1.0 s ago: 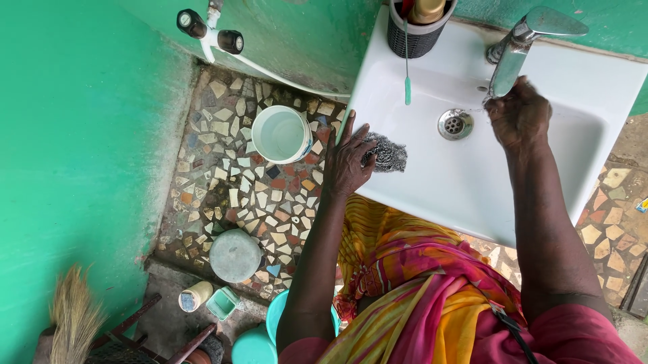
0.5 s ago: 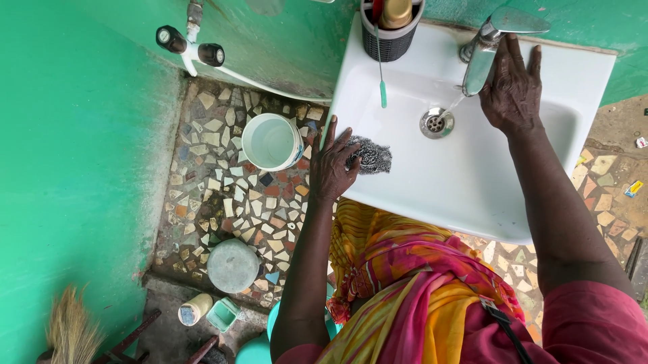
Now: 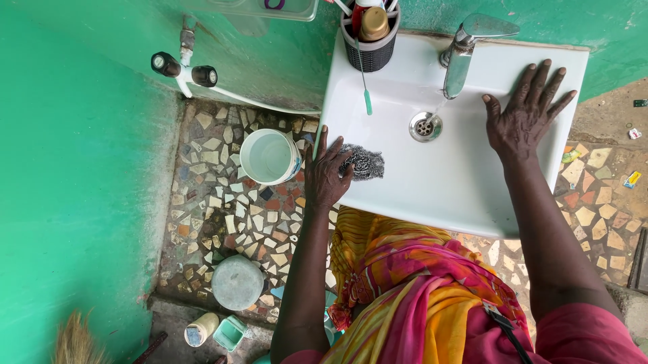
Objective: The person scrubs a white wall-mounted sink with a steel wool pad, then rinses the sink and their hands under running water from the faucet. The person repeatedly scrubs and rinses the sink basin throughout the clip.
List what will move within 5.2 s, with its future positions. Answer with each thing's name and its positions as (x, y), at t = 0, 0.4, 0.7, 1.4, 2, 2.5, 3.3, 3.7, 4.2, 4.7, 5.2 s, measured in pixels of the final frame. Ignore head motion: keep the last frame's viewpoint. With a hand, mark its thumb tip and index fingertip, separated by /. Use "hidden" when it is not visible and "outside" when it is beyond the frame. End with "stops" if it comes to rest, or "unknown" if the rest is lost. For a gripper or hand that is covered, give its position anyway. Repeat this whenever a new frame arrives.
steel wool scrubbing pad: (361, 163) (362, 163) (360, 166) (360, 165) (363, 167) (368, 171) (449, 152) (531, 71) (535, 79) stops
left hand: (351, 166)/(349, 156) (352, 165)/(352, 155) (351, 167)/(351, 157) (348, 167)/(346, 157) (353, 176)/(349, 161) (355, 183)/(356, 164) (348, 167)/(344, 148) (345, 164)/(343, 149) (340, 163)/(342, 148) (316, 155)/(305, 136) (320, 151)/(309, 136)
right hand: (488, 93)/(533, 59) (476, 91)/(514, 49) (495, 94)/(536, 60) (490, 192)/(521, 167) (424, 230)/(434, 207) (418, 217)/(433, 199) (460, 159)/(461, 140) (497, 98)/(512, 67) (436, 106)/(434, 101) (361, 130)/(347, 134) (419, 230)/(419, 204)

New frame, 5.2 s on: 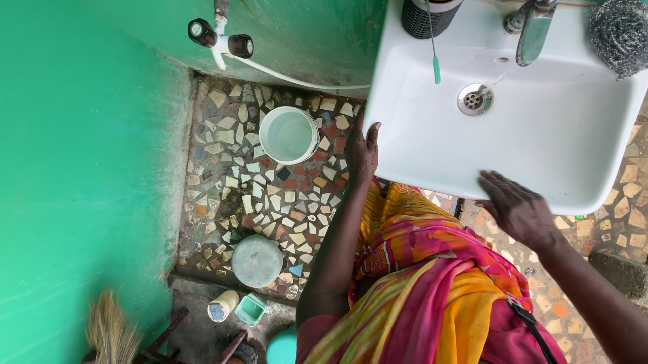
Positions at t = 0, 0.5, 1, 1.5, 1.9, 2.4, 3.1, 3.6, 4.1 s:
right hand: (480, 203)/(480, 176) (427, 191)/(426, 167) (502, 214)/(490, 170) (509, 74)/(493, 72) (454, 87)/(458, 99) (427, 192)/(427, 176) (564, 204)/(615, 189) (585, 164)/(616, 154) (577, 180)/(637, 152)

